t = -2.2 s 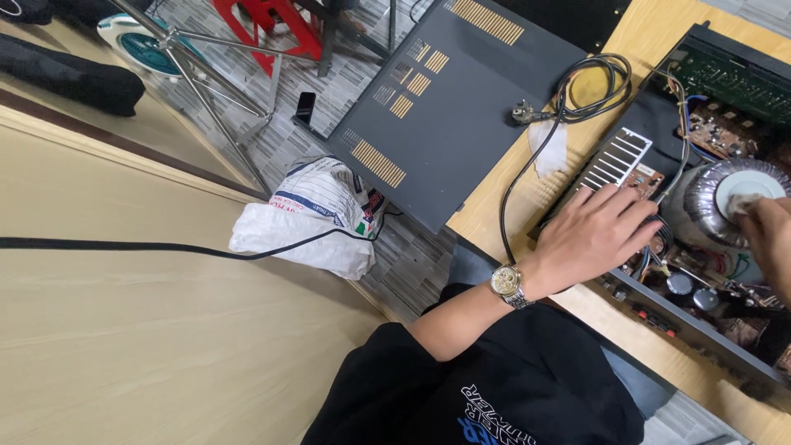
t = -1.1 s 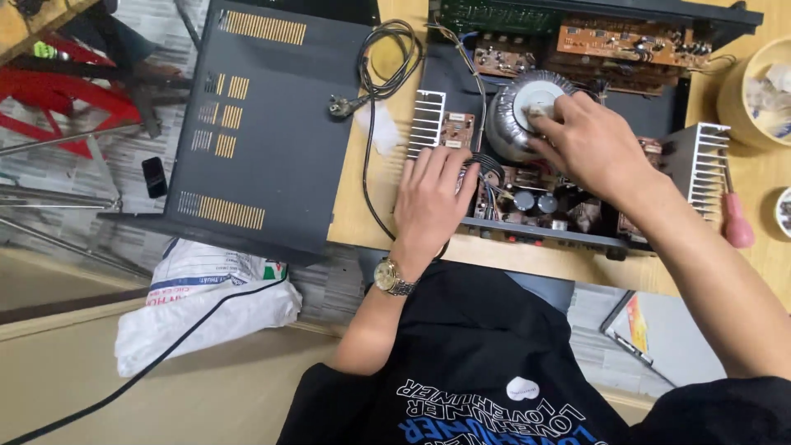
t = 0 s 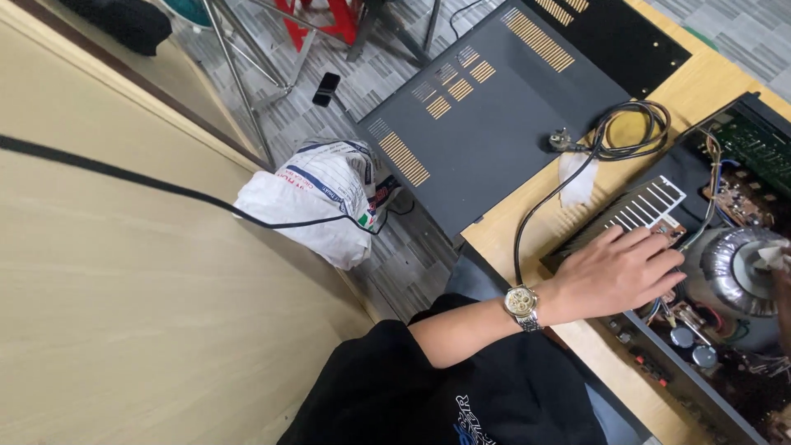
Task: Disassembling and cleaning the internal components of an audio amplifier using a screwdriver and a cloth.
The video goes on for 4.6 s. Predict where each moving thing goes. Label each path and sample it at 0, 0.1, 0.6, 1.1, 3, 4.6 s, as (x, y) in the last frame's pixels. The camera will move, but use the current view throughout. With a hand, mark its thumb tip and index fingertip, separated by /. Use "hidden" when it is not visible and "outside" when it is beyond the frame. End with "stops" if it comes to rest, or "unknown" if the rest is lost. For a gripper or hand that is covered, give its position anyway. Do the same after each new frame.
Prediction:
crumpled soiled wipe: hidden hidden outside outside (760, 247) (770, 269)

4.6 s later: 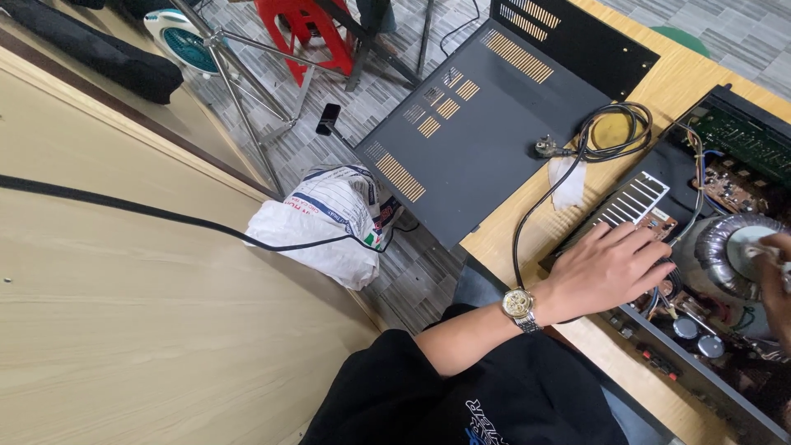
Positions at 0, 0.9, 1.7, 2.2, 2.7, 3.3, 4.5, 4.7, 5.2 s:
crumpled soiled wipe: (766, 253) (775, 256) hidden hidden (780, 250) hidden (742, 255) (739, 252) (743, 259)
left hand: (668, 271)/(664, 254) (667, 270)/(663, 255) (672, 271)/(666, 257) (678, 274)/(673, 264) (684, 278)/(686, 266) outside (669, 259)/(664, 245) stops
right hand: (759, 254)/(754, 241) (780, 259)/(784, 247) (731, 263)/(729, 247) (776, 279)/outside outside outside (742, 267)/(738, 254) (742, 263)/(735, 248) (736, 273)/(745, 262)

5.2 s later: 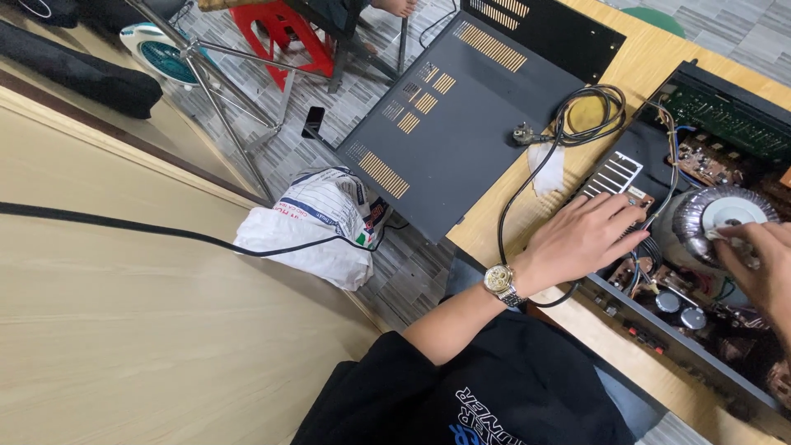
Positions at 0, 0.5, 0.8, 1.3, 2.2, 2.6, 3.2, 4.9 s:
crumpled soiled wipe: (721, 232) (747, 232) (745, 225) (744, 216) (746, 204) (748, 197) hidden hidden
left hand: (643, 237)/(638, 222) (646, 238)/(642, 221) (646, 238)/(642, 221) (646, 238)/(640, 222) (644, 239)/(650, 225) (650, 242)/(651, 228) (643, 238)/(644, 227) (663, 246)/(659, 241)
right hand: (716, 246)/(723, 235) (742, 247)/(752, 250) (747, 227)/(749, 224) (744, 215)/(746, 214) (754, 268)/(765, 263) (739, 209)/(753, 207) (740, 281)/(731, 256) outside

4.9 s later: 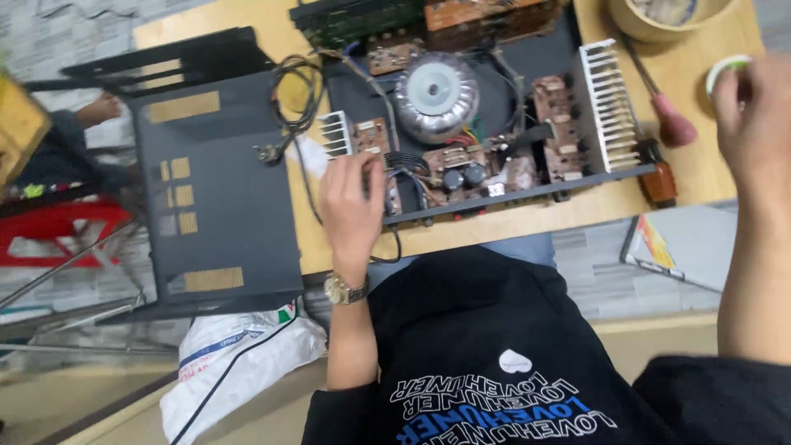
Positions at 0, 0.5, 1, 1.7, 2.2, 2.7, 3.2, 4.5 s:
clean white wipe: (309, 156) (309, 156) (309, 156) (309, 156) (309, 156) (309, 156) (316, 171) (415, 193)
left hand: (376, 164)/(372, 162) (356, 163)/(355, 163) (330, 166)/(325, 161) (497, 226)/(509, 165) (549, 234)/(559, 207) (285, 187)/(275, 168) (298, 158)/(298, 161) (382, 203)/(376, 185)
right hand: (729, 71)/(739, 102) (690, 160)/(693, 182) unknown

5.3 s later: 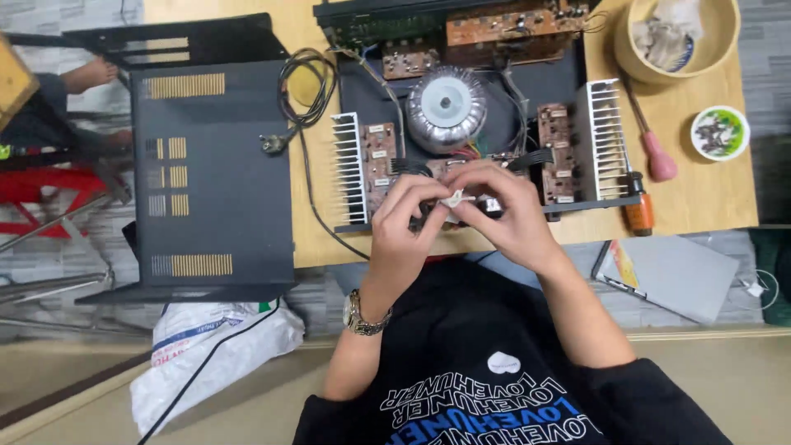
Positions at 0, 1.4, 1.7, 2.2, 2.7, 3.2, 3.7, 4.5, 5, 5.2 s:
clean white wipe: (454, 200) (488, 195) (440, 187) (387, 114) (308, 15) (402, 2) outside hidden hidden hidden
left hand: (448, 200)/(452, 195) (462, 187)/(453, 189) (433, 189)/(427, 190) (390, 169)/(380, 160) (387, 177)/(381, 165) (391, 175)/(386, 166) stops
right hand: (448, 203)/(449, 186) (472, 196)/(468, 185) (444, 193)/(434, 188) (399, 123)/(400, 120) (311, 14)/(310, 12) (380, 11)/(365, 10) outside (392, 13)/(391, 17) (430, 6)/(425, 7) outside

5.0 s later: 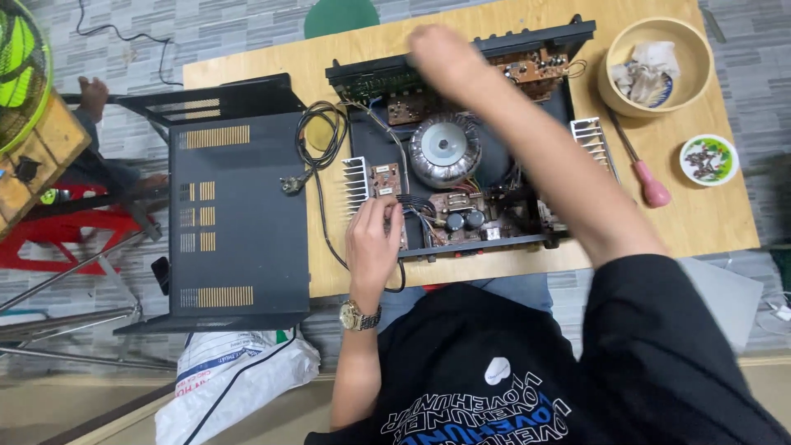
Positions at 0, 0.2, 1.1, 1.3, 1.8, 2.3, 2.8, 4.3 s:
clean white wipe: hidden hidden (364, 71) (382, 71) (510, 45) (439, 45) hidden (330, 72)
right hand: (427, 56)/(423, 57) (539, 34)/(546, 35) (388, 74)/(380, 74) (398, 75)/(396, 71) (522, 52)/(525, 47) (446, 43)/(452, 37) (321, 81)/(329, 76) (346, 75)/(337, 70)

